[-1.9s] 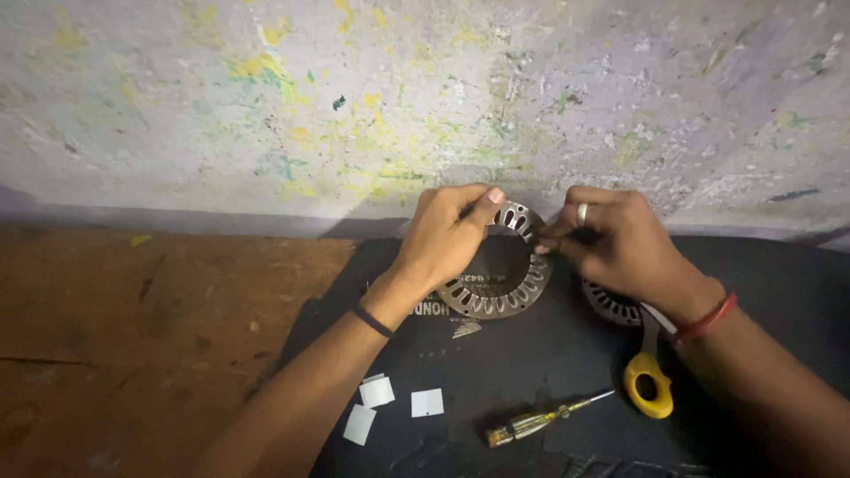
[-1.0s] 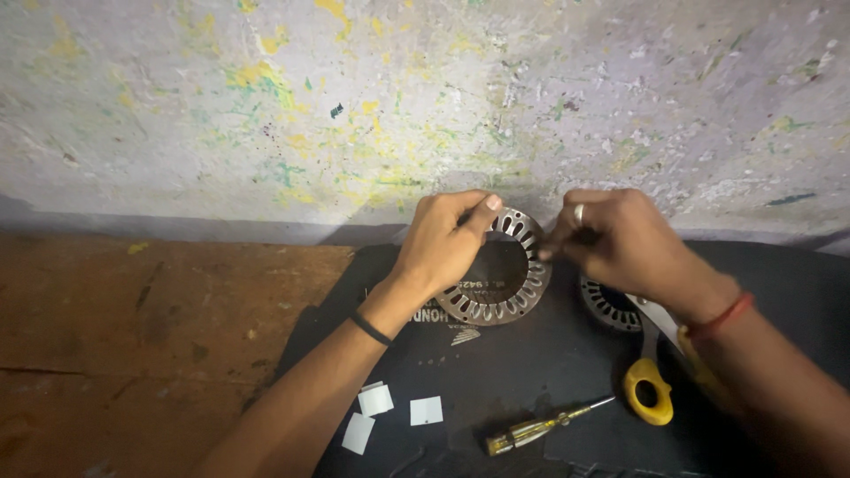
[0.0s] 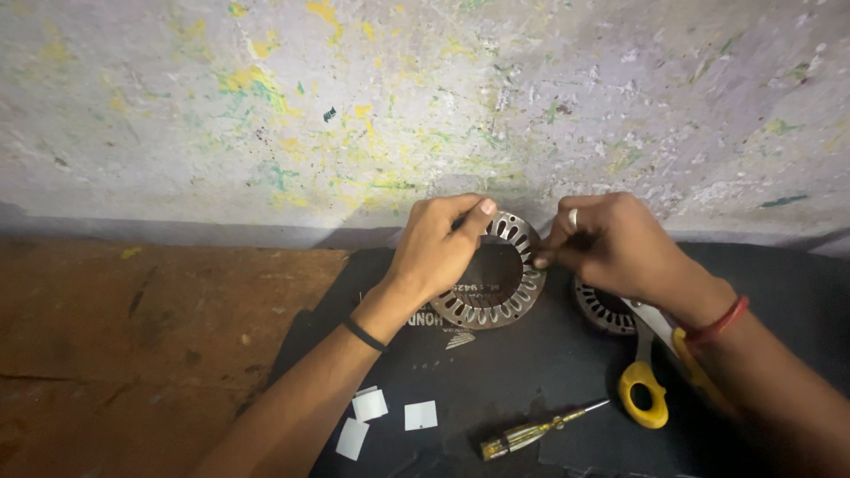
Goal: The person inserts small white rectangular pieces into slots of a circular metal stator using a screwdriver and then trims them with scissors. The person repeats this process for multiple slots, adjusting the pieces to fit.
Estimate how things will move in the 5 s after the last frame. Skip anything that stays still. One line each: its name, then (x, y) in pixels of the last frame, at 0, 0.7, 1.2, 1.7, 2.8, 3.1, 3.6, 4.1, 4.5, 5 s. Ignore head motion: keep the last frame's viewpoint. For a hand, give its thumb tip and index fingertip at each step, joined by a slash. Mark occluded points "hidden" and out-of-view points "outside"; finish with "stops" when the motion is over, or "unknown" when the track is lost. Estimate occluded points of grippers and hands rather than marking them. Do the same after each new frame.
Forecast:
dark green sandpaper piece: (542, 254) (532, 252) (528, 244) (531, 237) (526, 242) (528, 239) (532, 251) (536, 252) (543, 253) (540, 235)
right hand: (547, 261)/(549, 257) (535, 263)/(533, 252) (535, 241)/(537, 246) (539, 237)/(538, 229) (546, 246)/(529, 241) (536, 238)/(537, 234) (536, 258)/(542, 254) (540, 259)/(547, 255) (546, 262)/(550, 259) (536, 236)/(550, 226)

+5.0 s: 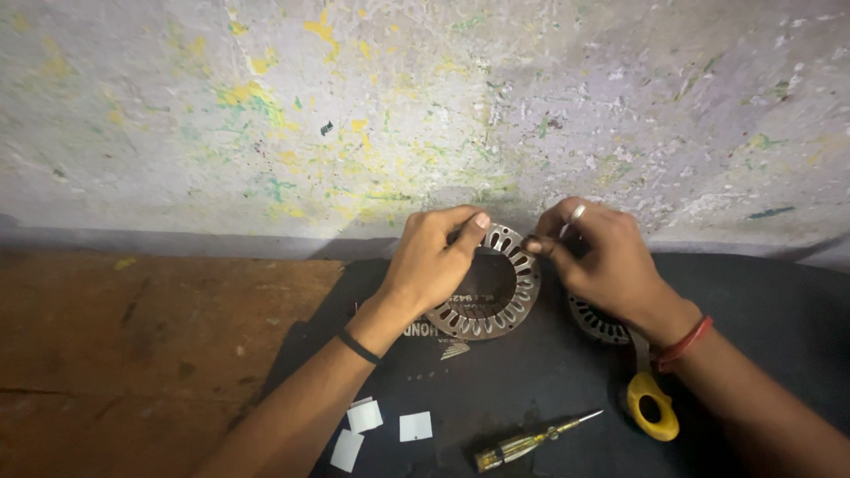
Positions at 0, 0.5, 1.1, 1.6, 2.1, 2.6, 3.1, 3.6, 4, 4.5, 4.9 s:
yellow tester screwdriver: (531, 442) (531, 442) (531, 442) (531, 442) (531, 442) (531, 442) (531, 442) (520, 451) (628, 189) (628, 205) (611, 222)
dark green sandpaper piece: (534, 244) (534, 257) (529, 254) (533, 269) (546, 256) (562, 207) (586, 283) (627, 341) (605, 348) stops
left hand: (486, 216)/(483, 219) (492, 218)/(490, 221) (492, 219)/(490, 224) (496, 217)/(496, 216) (494, 221)/(492, 224) (495, 224)/(491, 230) (503, 230)/(488, 247) (503, 224)/(467, 251) (502, 223)/(491, 225) (529, 257)/(515, 240) (523, 258)/(516, 241)
right hand: (530, 245)/(543, 235) (525, 265)/(550, 261) (523, 261)/(548, 259) (526, 283)/(552, 273) (532, 270)/(567, 260) (559, 208)/(568, 220) (567, 306)/(585, 296) (567, 444)/(556, 436) (587, 224)/(585, 197) (562, 244)/(571, 226) (577, 256)/(572, 244)

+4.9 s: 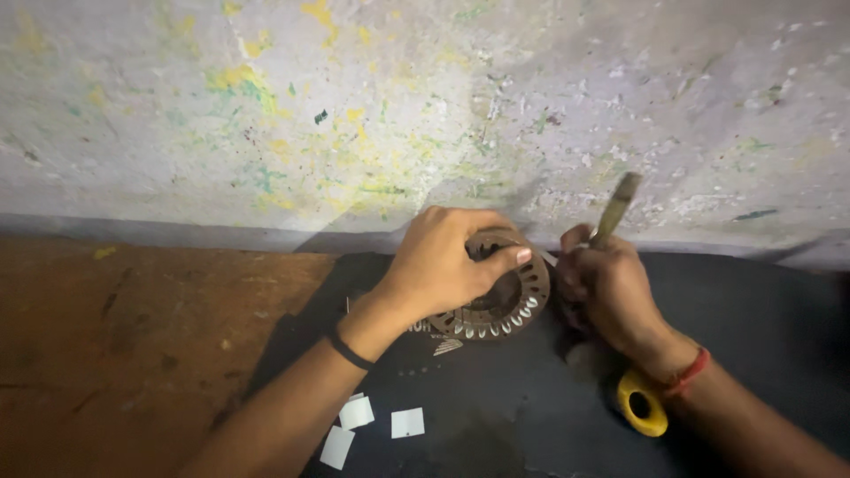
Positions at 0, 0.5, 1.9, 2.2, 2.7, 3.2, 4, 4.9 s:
slotted metal stator ring with white inserts: (489, 283) (475, 281) (470, 274) (469, 274) (480, 281) stops
yellow tester screwdriver: (608, 223) (553, 262) (548, 286) (547, 285) (712, 181) (598, 171) (626, 221) (644, 237)
left hand: (521, 257)/(513, 239) (507, 243)/(498, 228) (488, 224)/(484, 224) (486, 225)/(483, 225) (507, 243)/(507, 225) (508, 255)/(507, 233) stops
right hand: (573, 257)/(568, 244) (523, 323)/(528, 306) (498, 334)/(511, 327) (499, 333)/(509, 327) (669, 204)/(635, 211) (540, 213)/(540, 220) (541, 253)/(556, 245) (549, 255)/(568, 248)

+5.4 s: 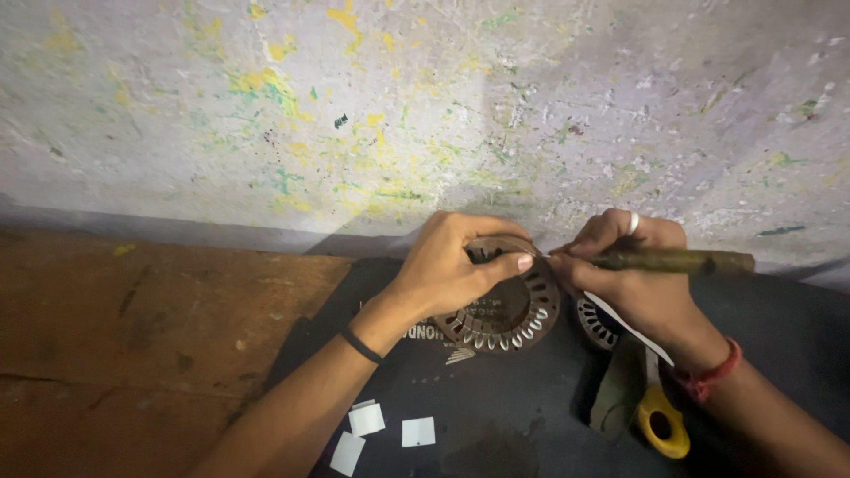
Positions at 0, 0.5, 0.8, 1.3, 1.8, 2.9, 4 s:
yellow tester screwdriver: (660, 260) (661, 288) (657, 291) (654, 271) (650, 265) (622, 327) (623, 326)
left hand: (529, 263)/(529, 240) (525, 258)/(526, 239) (528, 255)/(520, 235) (520, 254)/(518, 234) (517, 253)/(516, 232) (519, 241)/(523, 238) (516, 244)/(522, 242)
right hand: (561, 260)/(580, 259) (568, 272)/(588, 275) (566, 276)/(585, 276) (562, 276)/(580, 276) (563, 278)/(577, 276) (545, 281)/(559, 281) (541, 278)/(558, 289)

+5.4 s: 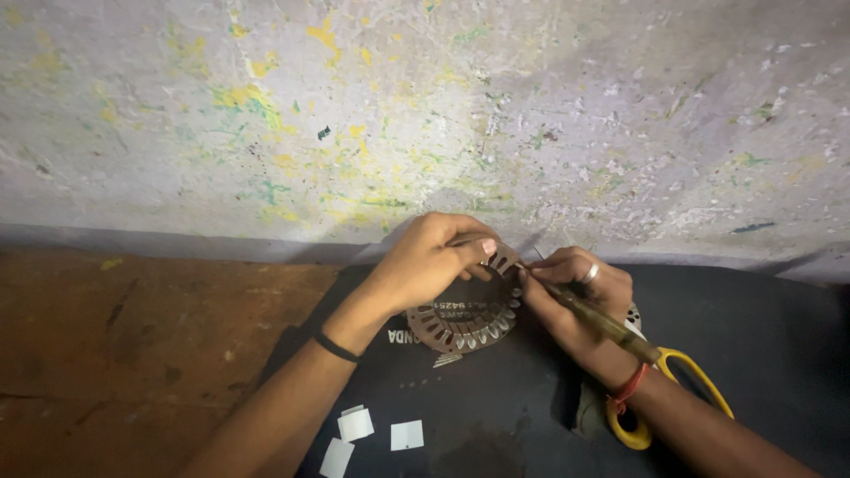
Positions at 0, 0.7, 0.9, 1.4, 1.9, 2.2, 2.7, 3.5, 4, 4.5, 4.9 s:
yellow tester screwdriver: (595, 319) (596, 319) (592, 323) (588, 333) (603, 318) (611, 304) (607, 309) (620, 314) (617, 315) (606, 296) (628, 297)
left hand: (491, 243)/(496, 243) (490, 243)/(497, 241) (494, 245)/(500, 243) (493, 249)/(499, 246) (498, 257)/(504, 250) (504, 266)/(511, 255) stops

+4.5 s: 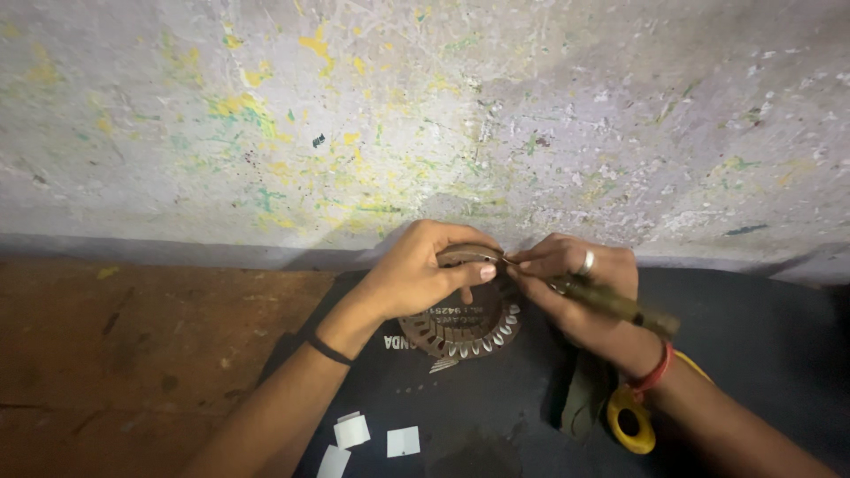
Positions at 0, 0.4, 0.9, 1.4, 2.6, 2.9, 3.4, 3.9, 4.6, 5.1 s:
slotted metal stator ring with white inserts: (460, 301) (462, 302) (462, 302) (463, 301) (464, 304) (462, 304) (461, 305) (465, 305) (471, 313) (473, 312)
yellow tester screwdriver: (602, 299) (624, 299) (626, 316) (622, 314) (619, 304) (623, 316) (602, 300) (671, 238) (618, 348) (618, 348)
left hand: (497, 271)/(503, 257) (497, 272)/(506, 258) (496, 274)/(505, 261) (497, 274)/(506, 260) (500, 279)/(507, 263) (499, 277)/(506, 260) (499, 282)/(507, 263) (500, 282)/(507, 262) (511, 295)/(517, 274) (511, 300)/(522, 277)
right hand: (515, 275)/(534, 277) (534, 275)/(553, 284) (538, 281)/(564, 295) (537, 279)/(556, 284) (530, 277)/(550, 280) (536, 286)/(557, 293) (516, 275)/(532, 280) (565, 267)/(577, 270) (815, 359)/(830, 343) (770, 255)/(761, 238)

